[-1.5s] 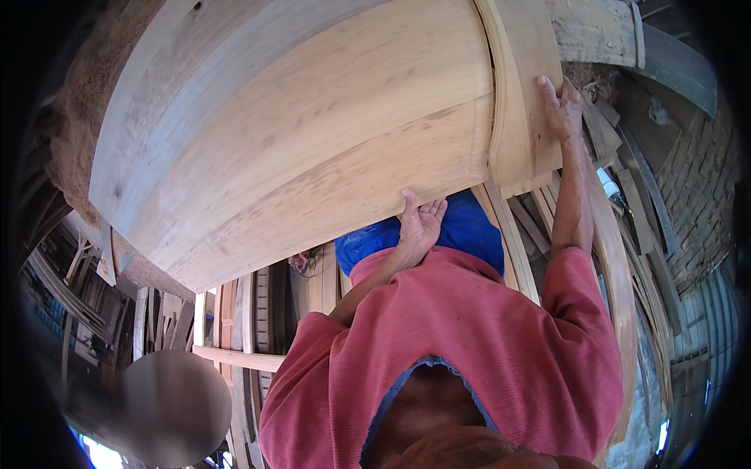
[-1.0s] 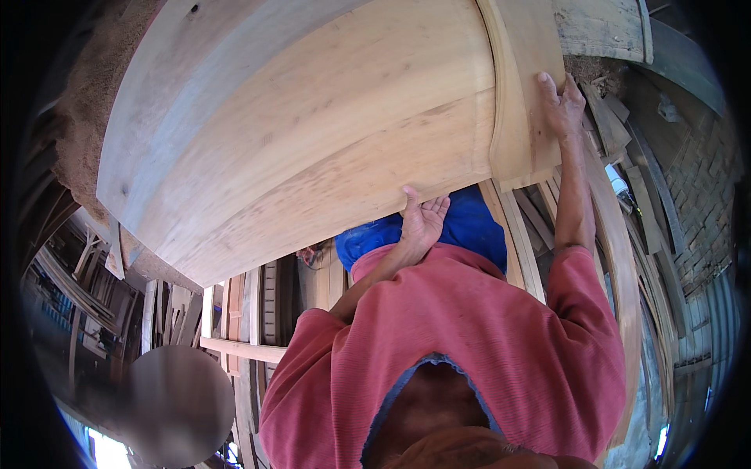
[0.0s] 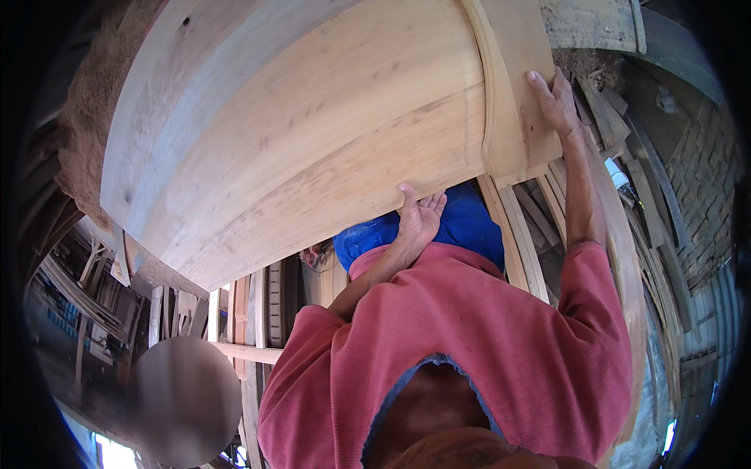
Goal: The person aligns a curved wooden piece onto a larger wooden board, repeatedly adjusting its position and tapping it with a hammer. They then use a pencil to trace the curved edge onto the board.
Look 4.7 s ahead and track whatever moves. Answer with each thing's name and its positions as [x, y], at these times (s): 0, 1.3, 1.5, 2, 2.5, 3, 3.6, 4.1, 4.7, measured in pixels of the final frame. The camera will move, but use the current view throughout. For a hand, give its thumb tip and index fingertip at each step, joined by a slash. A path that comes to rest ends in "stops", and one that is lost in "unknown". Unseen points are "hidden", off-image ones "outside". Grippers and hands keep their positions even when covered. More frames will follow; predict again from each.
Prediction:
large wooden board: [303, 121] [286, 82] [285, 82] [286, 73] [290, 74] [287, 83] [293, 87] [291, 79] [282, 79]
curved wooden piece: [509, 26] outside outside outside outside outside [495, 5] outside outside
left hand: [400, 185]/[426, 180] outside outside unknown
right hand: [531, 73]/[539, 64] [538, 57]/[535, 57] [533, 50]/[562, 41] outside outside outside outside unknown

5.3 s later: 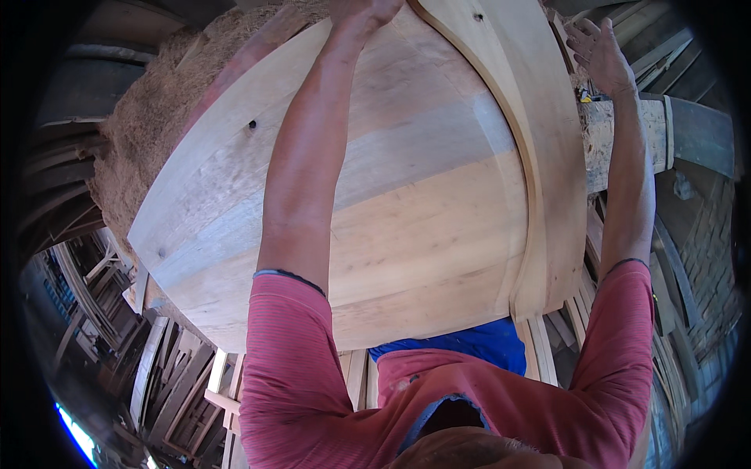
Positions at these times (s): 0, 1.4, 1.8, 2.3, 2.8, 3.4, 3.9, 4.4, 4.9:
large wooden board: [343, 197] [321, 206] [285, 244] [283, 267] [276, 254] [273, 238] [319, 228] [358, 201] [354, 201]
dark metal hammer: hidden [511, 195] [511, 195] [486, 182] [477, 192] [484, 193] [512, 210] [623, 262] [612, 240]
right hand: [584, 21]/[557, 22] [567, 237]/[556, 229] [498, 216]/[499, 213] [456, 186]/[459, 176] [443, 183]/[443, 175] [454, 182]/[454, 179] [492, 220]/[495, 213] [605, 272]/[608, 262] [600, 252]/[600, 231]

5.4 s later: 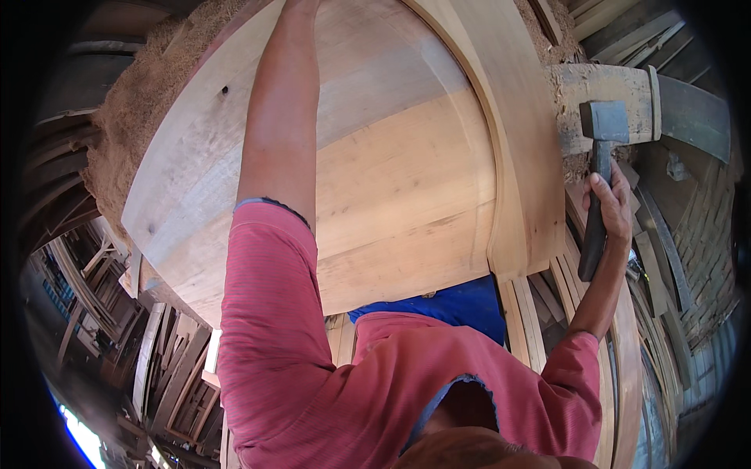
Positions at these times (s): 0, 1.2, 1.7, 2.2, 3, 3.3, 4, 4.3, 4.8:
dark metal hammer: [602, 156] [556, 40] [564, 28] [557, 35] [579, 134] [577, 131] [600, 119] stops
right hand: [596, 167]/[594, 151] [555, 45]/[550, 38] [560, 39]/[555, 34] [558, 49]/[552, 35] [580, 149]/[576, 137] [571, 147]/[571, 145] [568, 154]/[577, 154] [558, 155]/[557, 160] [565, 153]/[572, 154]

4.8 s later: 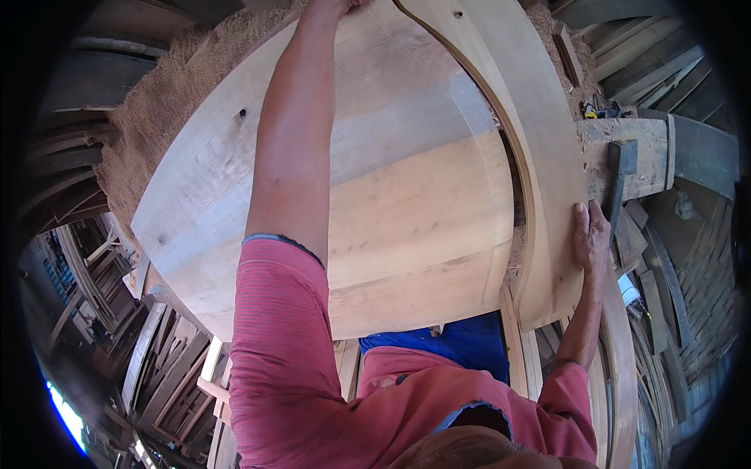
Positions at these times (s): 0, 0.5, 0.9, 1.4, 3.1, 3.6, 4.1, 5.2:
large wooden board: [340, 185] [331, 183] [336, 193] [336, 195] hidden hidden [389, 226] [341, 242]
curved wooden piece: [544, 127] [546, 118] [555, 110] [554, 105] [556, 179] [550, 211] [545, 195] [552, 190]
left hand: outside outside outside/[376, 7] outside unknown
right hand: [581, 206]/[588, 204] [545, 60]/[557, 68] [555, 54]/[566, 72] [558, 56]/[563, 68] [580, 174]/[601, 168] [567, 219]/[578, 210] [560, 223]/[571, 217] [565, 223]/[572, 214]

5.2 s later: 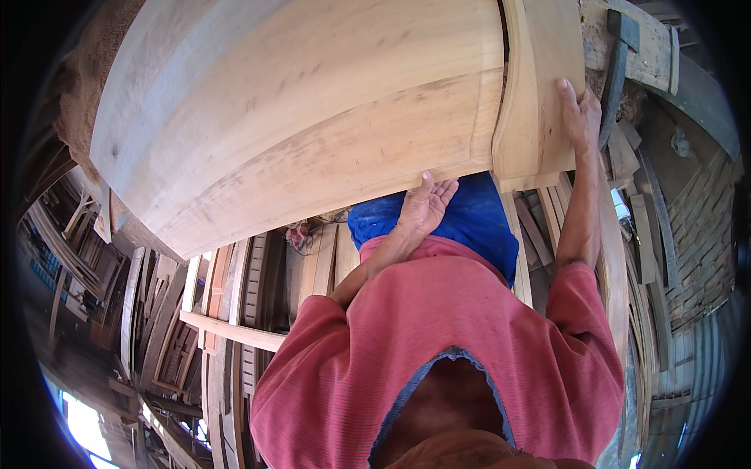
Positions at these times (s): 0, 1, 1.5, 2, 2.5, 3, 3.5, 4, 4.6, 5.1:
large wooden board: [299, 100] [301, 98] [297, 82] [278, 65] [293, 88] [289, 91] [284, 99] [280, 87] [273, 73] [278, 75]
curved wooden piece: [544, 41] [548, 40] [555, 24] [555, 24] [555, 24] [555, 24] [555, 24] [555, 24] outside outside
dark metal hammer: [618, 61] [618, 61] [620, 64] [613, 64] [594, 116] [606, 122] [608, 114] [617, 66] [611, 30] [611, 30]
left hand: [425, 173]/[437, 169] [472, 166]/[474, 158] [472, 163]/[475, 159] [468, 165]/[476, 160] [467, 165]/[471, 162] [469, 164]/[468, 166] [469, 165]/[469, 168] [471, 165]/[473, 167] [472, 168]/[476, 166] [472, 172]/[482, 175]
right hand: [562, 79]/[568, 79] [559, 81]/[568, 80] [604, 72]/[629, 72] [596, 82]/[596, 80] [585, 147]/[597, 139] [588, 154]/[598, 145] [594, 145]/[604, 140] [603, 86]/[613, 86] outside outside

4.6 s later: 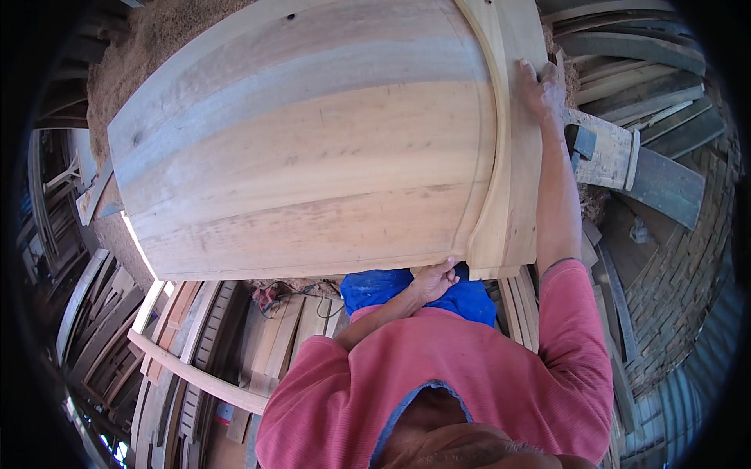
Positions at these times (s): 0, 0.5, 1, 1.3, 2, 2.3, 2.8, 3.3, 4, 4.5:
large wooden board: [305, 138] [308, 143] [339, 111] [349, 110] [340, 112] [339, 114] [342, 114] [342, 118] [350, 112] [351, 121]
curved wooden piece: [520, 108] [518, 105] [514, 91] [521, 97] [521, 107] [523, 105] [523, 110] [524, 113] [526, 127] [522, 113]
left hand: [450, 258]/[453, 257] [450, 261]/[458, 264] outside outside outside outside outside outside outside outside
right hand: [526, 64]/[553, 64] [523, 69]/[554, 72] [520, 64]/[549, 67] [522, 67]/[551, 71] [524, 73]/[553, 74] [523, 74]/[551, 72] [521, 70]/[546, 70] [521, 73]/[546, 70] [546, 88]/[573, 83] [570, 178]/[577, 172]

